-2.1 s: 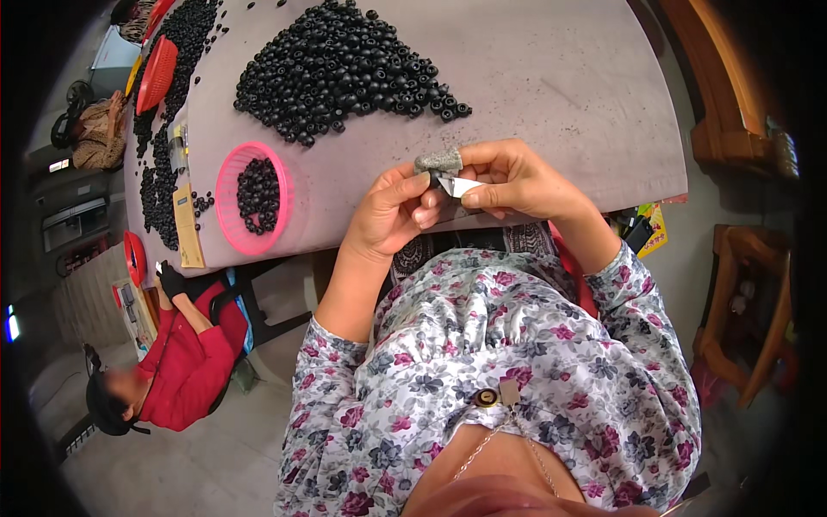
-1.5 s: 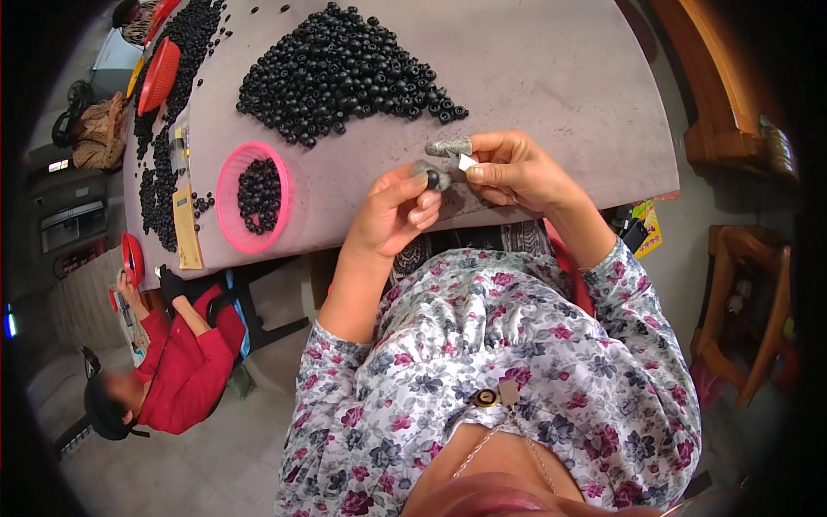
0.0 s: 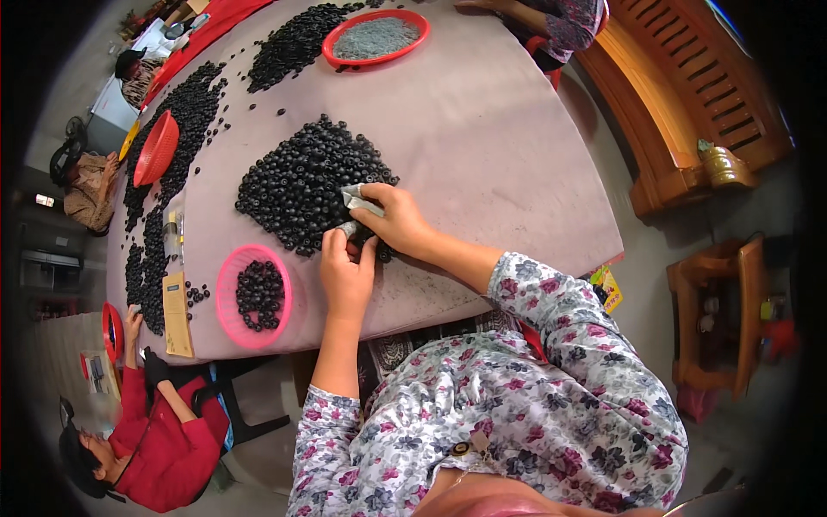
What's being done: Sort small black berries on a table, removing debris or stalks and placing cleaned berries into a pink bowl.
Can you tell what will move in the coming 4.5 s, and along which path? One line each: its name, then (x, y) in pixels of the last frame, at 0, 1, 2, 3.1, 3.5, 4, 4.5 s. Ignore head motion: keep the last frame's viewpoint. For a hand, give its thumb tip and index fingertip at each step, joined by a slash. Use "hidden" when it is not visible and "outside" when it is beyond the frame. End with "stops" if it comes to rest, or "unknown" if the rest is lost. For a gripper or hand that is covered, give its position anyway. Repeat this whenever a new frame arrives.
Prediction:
small metal blade: (354, 202) (373, 195) (374, 225) (374, 222) (375, 221) (364, 246) (363, 257)
small black berry: hidden hidden hidden hidden hidden (352, 280) (369, 275)
left hand: (372, 239)/(355, 236) (391, 258)/(384, 243) (376, 284)/(358, 278) (347, 286)/(340, 278) (354, 285)/(344, 275) (346, 279)/(350, 272) (367, 275)/(371, 267)
right hand: (355, 210)/(356, 193) (376, 205)/(374, 188) (376, 235)/(371, 218) (377, 232)/(375, 217) (378, 231)/(375, 216) (368, 256)/(360, 237) (368, 265)/(361, 252)

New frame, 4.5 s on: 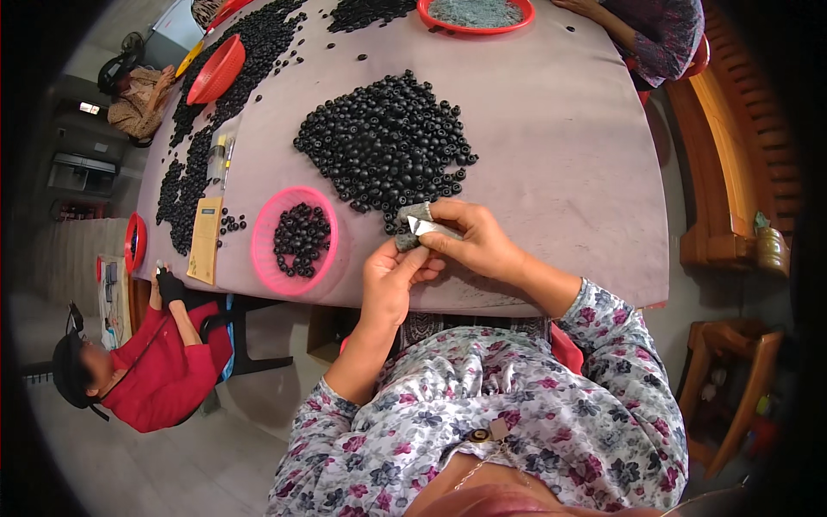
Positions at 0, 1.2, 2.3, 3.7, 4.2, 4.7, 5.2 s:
small metal blade: (421, 226) (419, 242) stops
small black berry: (421, 246) (402, 230) (403, 237) stops
left hand: (420, 245)/(425, 237) (388, 225)/(402, 220) (388, 232)/(398, 228) stops
right hand: (425, 237)/(420, 221) (422, 253)/(406, 229) (421, 251)/(401, 230) (422, 254)/(409, 243) (425, 254)/(410, 243) (422, 253)/(404, 235) (422, 254)/(412, 245)

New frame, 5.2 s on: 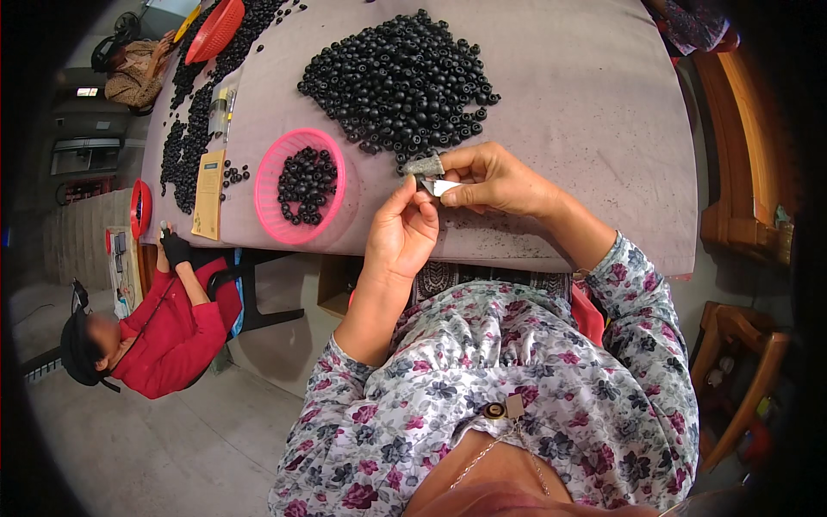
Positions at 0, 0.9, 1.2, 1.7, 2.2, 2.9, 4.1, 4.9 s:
small metal blade: (439, 187) (447, 179) (452, 171) (459, 141) (454, 145) (436, 210) (436, 192) (437, 192)
left hand: (406, 177)/(410, 178) (407, 178)/(418, 174) (412, 183)/(422, 171) (281, 177)/(274, 168) (400, 168)/(396, 163) (403, 196)/(394, 192) (403, 178)/(415, 171) (398, 178)/(412, 177)
right hand: (440, 200)/(429, 190) (448, 188)/(434, 184) (453, 180)/(441, 178) (458, 148)/(442, 143) (453, 150)/(445, 152) (444, 225)/(432, 216) (439, 205)/(421, 168) (438, 202)/(418, 181)

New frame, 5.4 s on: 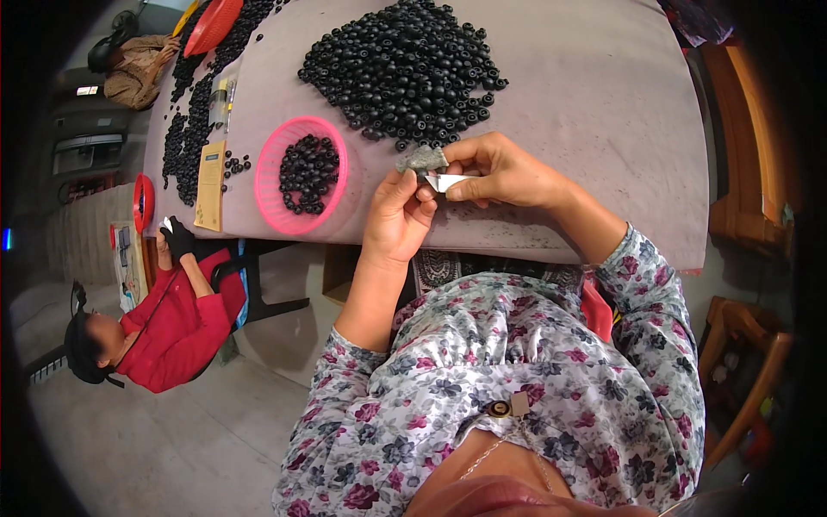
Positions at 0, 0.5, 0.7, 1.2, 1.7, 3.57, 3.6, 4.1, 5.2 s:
small metal blade: (442, 182) (443, 183) (442, 183) (443, 183) (443, 183) (467, 113) (467, 114) (454, 136) (447, 181)
left hand: (404, 172)/(417, 164) (409, 172)/(421, 160) (408, 173)/(421, 161) (408, 171)/(420, 161) (409, 173)/(420, 161) (402, 172)/(390, 169) (417, 173)/(404, 175) (434, 191)/(424, 180) (412, 173)/(425, 157)
right hand: (446, 196)/(430, 183) (448, 195)/(428, 182) (447, 194)/(432, 187) (444, 196)/(425, 177) (446, 196)/(423, 175) (467, 119)/(455, 117) (467, 120)/(454, 118) (455, 148)/(440, 135) (448, 195)/(431, 185)

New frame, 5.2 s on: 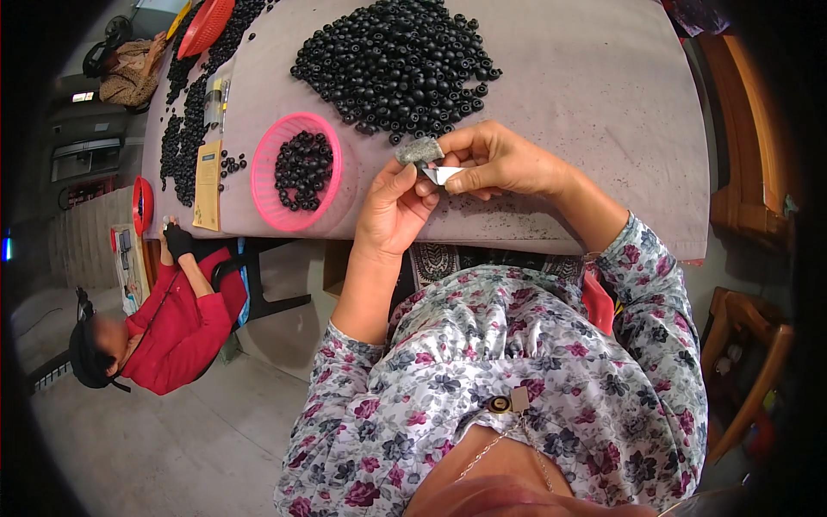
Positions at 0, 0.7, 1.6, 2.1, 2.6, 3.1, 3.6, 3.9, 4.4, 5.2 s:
small metal blade: (442, 174) (441, 176) (438, 173) (439, 173) (439, 178) (439, 175) (442, 175) (441, 175) (444, 177) (448, 157)
right hand: (444, 188)/(427, 179) (444, 188)/(425, 181) (442, 187)/(423, 178) (443, 187)/(425, 180) (443, 189)/(422, 180) (442, 189)/(423, 178) (445, 189)/(426, 180) (444, 189)/(427, 180) (446, 189)/(427, 182) (450, 169)/(426, 161)

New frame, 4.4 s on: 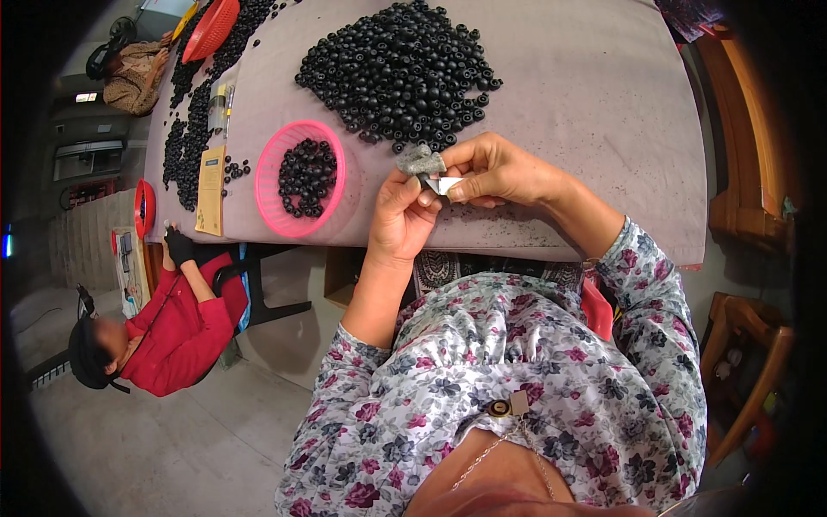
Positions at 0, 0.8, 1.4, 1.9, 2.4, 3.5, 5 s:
small metal blade: (445, 185) (449, 165) (460, 127) (448, 148) (439, 174) (442, 175) (445, 169)
left hand: (410, 180)/(421, 166) (409, 190)/(415, 155) (387, 156)/(381, 154) (416, 161)/(412, 160) (409, 163)/(422, 158) stops
right hand: (447, 197)/(428, 190) (451, 176)/(428, 168) (458, 135)/(447, 133) (448, 158)/(443, 153) (443, 187)/(422, 162) (446, 187)/(426, 171) (448, 182)/(439, 178)

